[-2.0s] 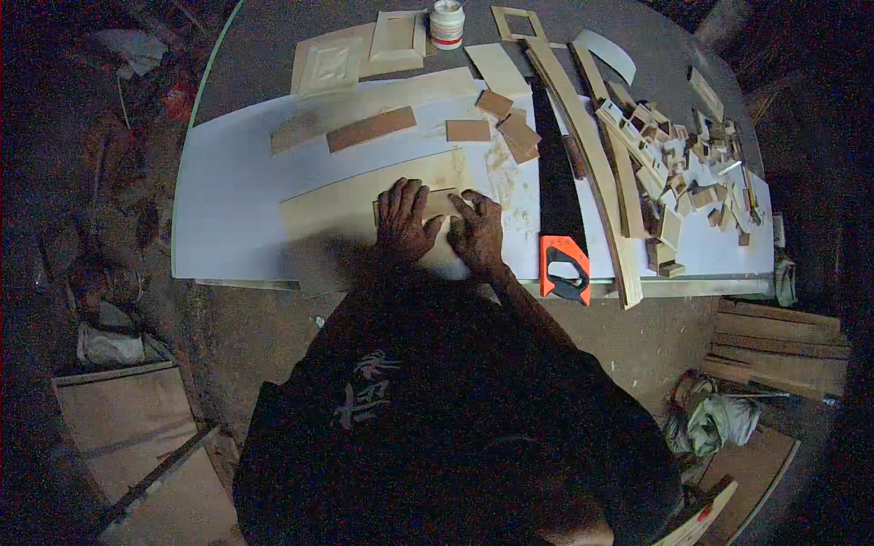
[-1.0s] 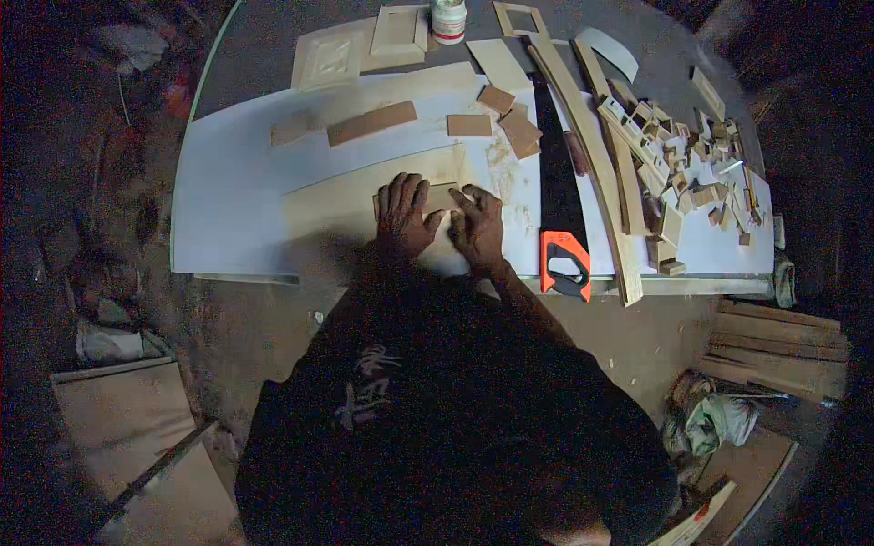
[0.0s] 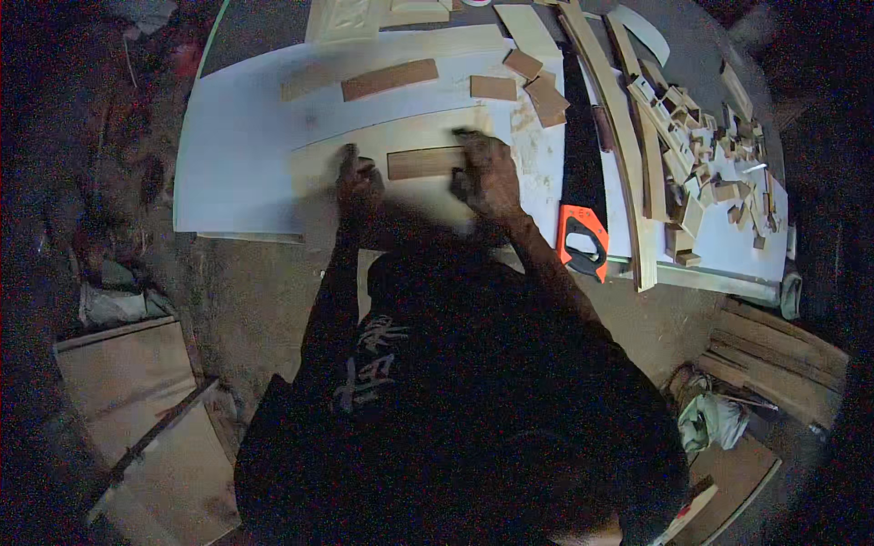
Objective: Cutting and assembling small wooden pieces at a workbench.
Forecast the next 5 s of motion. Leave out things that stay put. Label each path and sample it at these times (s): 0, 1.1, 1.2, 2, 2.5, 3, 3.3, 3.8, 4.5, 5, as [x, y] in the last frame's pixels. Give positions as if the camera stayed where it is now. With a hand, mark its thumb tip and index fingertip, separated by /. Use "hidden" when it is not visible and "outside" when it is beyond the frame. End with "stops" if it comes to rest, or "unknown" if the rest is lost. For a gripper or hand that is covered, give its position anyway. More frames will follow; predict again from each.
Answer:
long pale wooden plank: [389, 53] [411, 46] [413, 45] [438, 74] [429, 127] [432, 137] [435, 152] [401, 168] [424, 155] [451, 140]
left hand: [367, 168]/[357, 150] [403, 59]/[404, 30] [404, 61]/[407, 31] [434, 71]/[432, 47] [437, 120]/[437, 135] [426, 116]/[415, 112] [421, 132]/[409, 130] [401, 136]/[383, 137] [349, 136]/[336, 137] [359, 124]/[346, 127]
right hand: [468, 172]/[469, 137] [471, 200]/[470, 195] [473, 199]/[473, 194] [489, 104]/[506, 71] [542, 106]/[535, 92] [555, 117]/[555, 123] [483, 130]/[499, 111] [504, 140]/[512, 163] [553, 122]/[562, 129] [471, 140]/[470, 145]

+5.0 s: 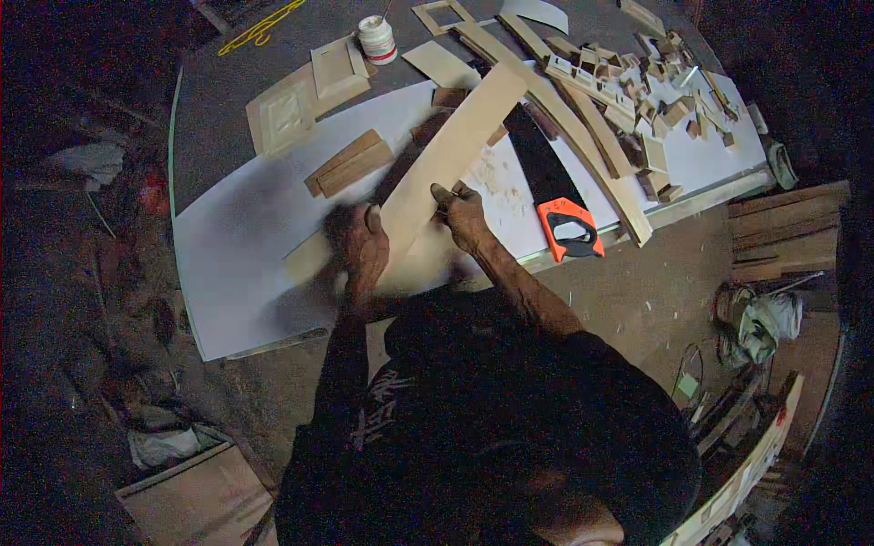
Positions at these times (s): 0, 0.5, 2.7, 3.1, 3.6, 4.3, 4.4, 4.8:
long pale wooden plank: [417, 195] [390, 188] [329, 191] stops
short pale wooden board: [440, 64] [440, 64] [455, 225] [439, 221] [419, 184] [412, 117] stops
left hand: [333, 212]/[323, 220] [331, 277]/[320, 252] [307, 225]/[302, 217] [435, 200]/[425, 198] [408, 183]/[404, 174] [395, 118]/[401, 104] stops
right hand: [433, 188]/[435, 192] [454, 185]/[440, 177] [484, 194]/[477, 184] [488, 172]/[475, 177] [475, 201]/[470, 186] [472, 228]/[465, 209] [470, 229]/[463, 211] [439, 171]/[437, 150]

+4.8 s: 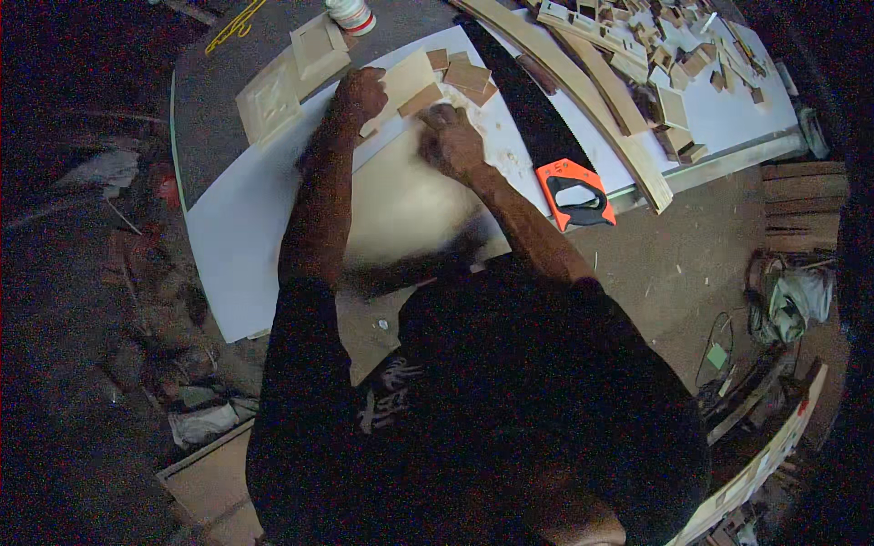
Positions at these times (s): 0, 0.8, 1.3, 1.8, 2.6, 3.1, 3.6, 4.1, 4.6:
short pale wooden board: [395, 86] [387, 96] [392, 96] [398, 97] [392, 91] [387, 92] [383, 98] [398, 138] [410, 160]
left hand: [380, 92]/[384, 78] [370, 107]/[372, 88] [381, 104]/[379, 93] [389, 114]/[379, 92] [393, 117]/[363, 76] [398, 119]/[361, 81] [398, 126]/[360, 92] [417, 166]/[386, 126] [419, 185]/[388, 142]
right hand: [428, 138]/[423, 117] [416, 124]/[438, 88] [417, 125]/[434, 86] [419, 126]/[424, 89] [417, 125]/[423, 93] [418, 126]/[422, 93] [419, 127]/[426, 90] [523, 155]/[536, 125] [577, 206]/[605, 188]

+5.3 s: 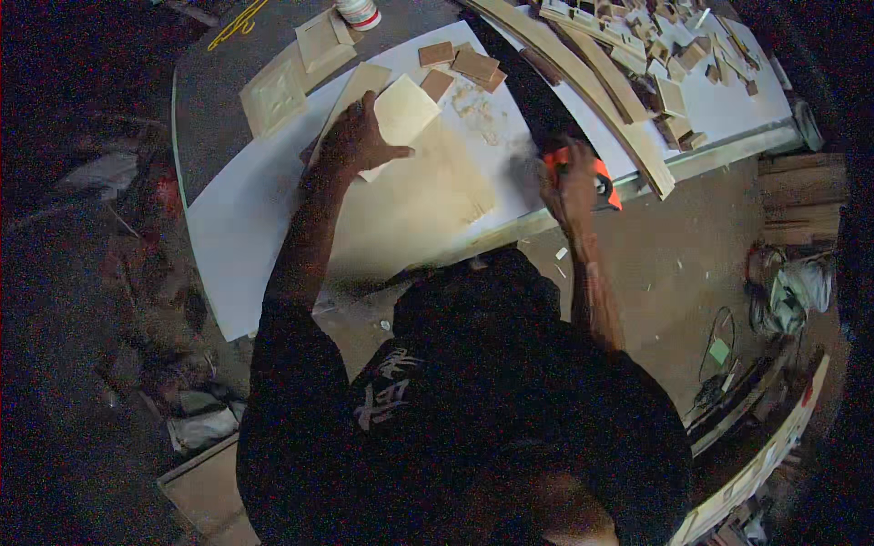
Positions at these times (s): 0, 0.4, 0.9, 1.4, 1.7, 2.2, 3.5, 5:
short pale wooden board: [393, 120] [369, 140] [380, 153] [401, 170] [401, 170] [401, 169] [402, 167] [401, 159]
small brown wooden rectangle: [436, 86] [424, 94] [432, 120] [441, 141] stops
left hand: [405, 149]/[369, 96] [375, 172]/[348, 116] [377, 188]/[358, 129] [394, 201]/[387, 143] [395, 203]/[386, 145] [392, 203]/[385, 145] [421, 193]/[379, 153] [427, 174]/[380, 141]
right hand: [541, 166]/[565, 139] [430, 116]/[438, 79] [451, 138]/[429, 93] [456, 165]/[428, 114] [454, 166]/[428, 115] [454, 166]/[429, 117] [443, 169]/[439, 121] [444, 169]/[440, 122]

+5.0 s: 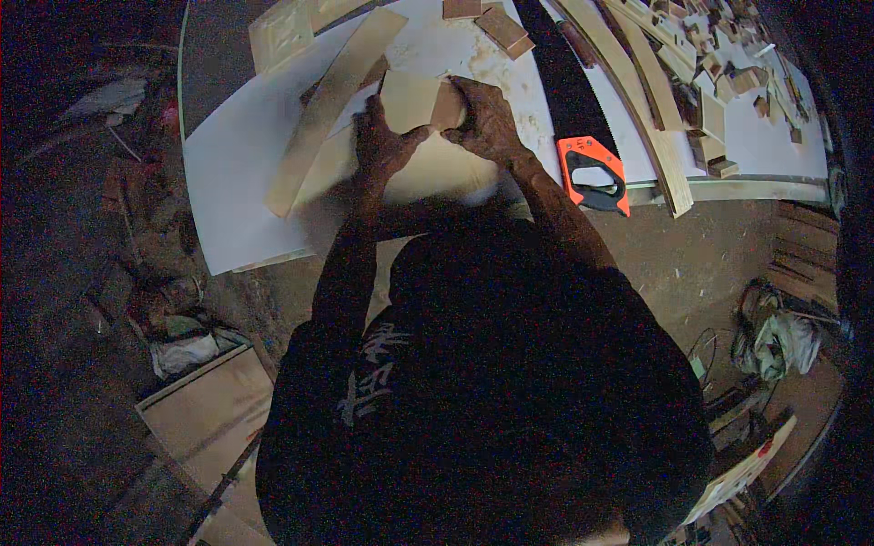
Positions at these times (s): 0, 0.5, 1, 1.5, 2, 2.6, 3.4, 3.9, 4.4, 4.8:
short pale wooden board: [406, 113] [404, 115] [404, 115] [405, 115] [405, 116] [405, 115] [405, 116] [413, 121] [446, 142] [446, 144]
small brown wooden rectangle: [448, 105] [447, 105] [447, 106] [448, 106] [447, 107] [448, 106] [448, 107] [468, 84] [478, 87] [478, 87]
left hand: [431, 133]/[386, 91] [431, 133]/[382, 93] [425, 135]/[384, 95] [430, 138]/[378, 100] [430, 137]/[371, 103] [429, 136]/[373, 102] [429, 137]/[372, 103] [434, 147]/[381, 108] [449, 179]/[436, 116] [452, 173]/[429, 107]
right hand: [449, 131]/[453, 82] [449, 131]/[452, 82] [449, 128]/[451, 88] [450, 130]/[447, 90] [449, 132]/[444, 88] [450, 131]/[447, 91] [450, 129]/[448, 90] [475, 108]/[486, 67] [604, 187]/[632, 187] [610, 183]/[620, 189]

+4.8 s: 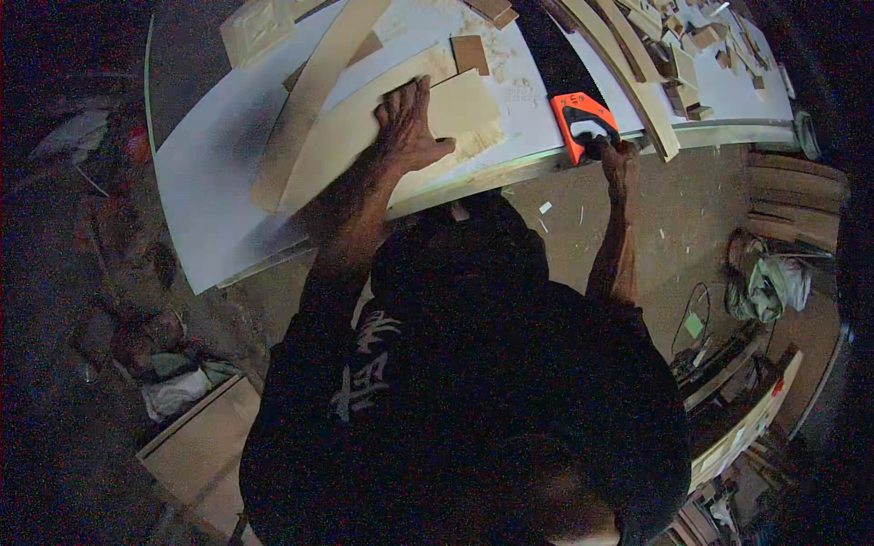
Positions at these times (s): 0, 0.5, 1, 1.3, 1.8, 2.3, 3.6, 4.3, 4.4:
short pale wooden board: [441, 113] [420, 113] [409, 116] [413, 116] [418, 113] [423, 107] [413, 90] stops
hand saw with orange handle: [561, 66] [562, 64] [560, 65] [549, 57] [579, 63] [517, 136] [541, 205] [530, 204] [537, 218]
left hand: [450, 142]/[421, 78] [429, 143]/[400, 79] [415, 146]/[400, 86] [423, 146]/[403, 89] [430, 143]/[406, 89] [430, 134]/[427, 95] [413, 101]/[404, 81] stops
right hand: [600, 140]/[609, 145] [589, 165]/[588, 133] [589, 146]/[589, 130] [583, 137]/[589, 124] [600, 140]/[609, 134] [573, 227]/[583, 213] [562, 293]/[571, 273] [562, 299]/[564, 277] [565, 301]/[565, 278]

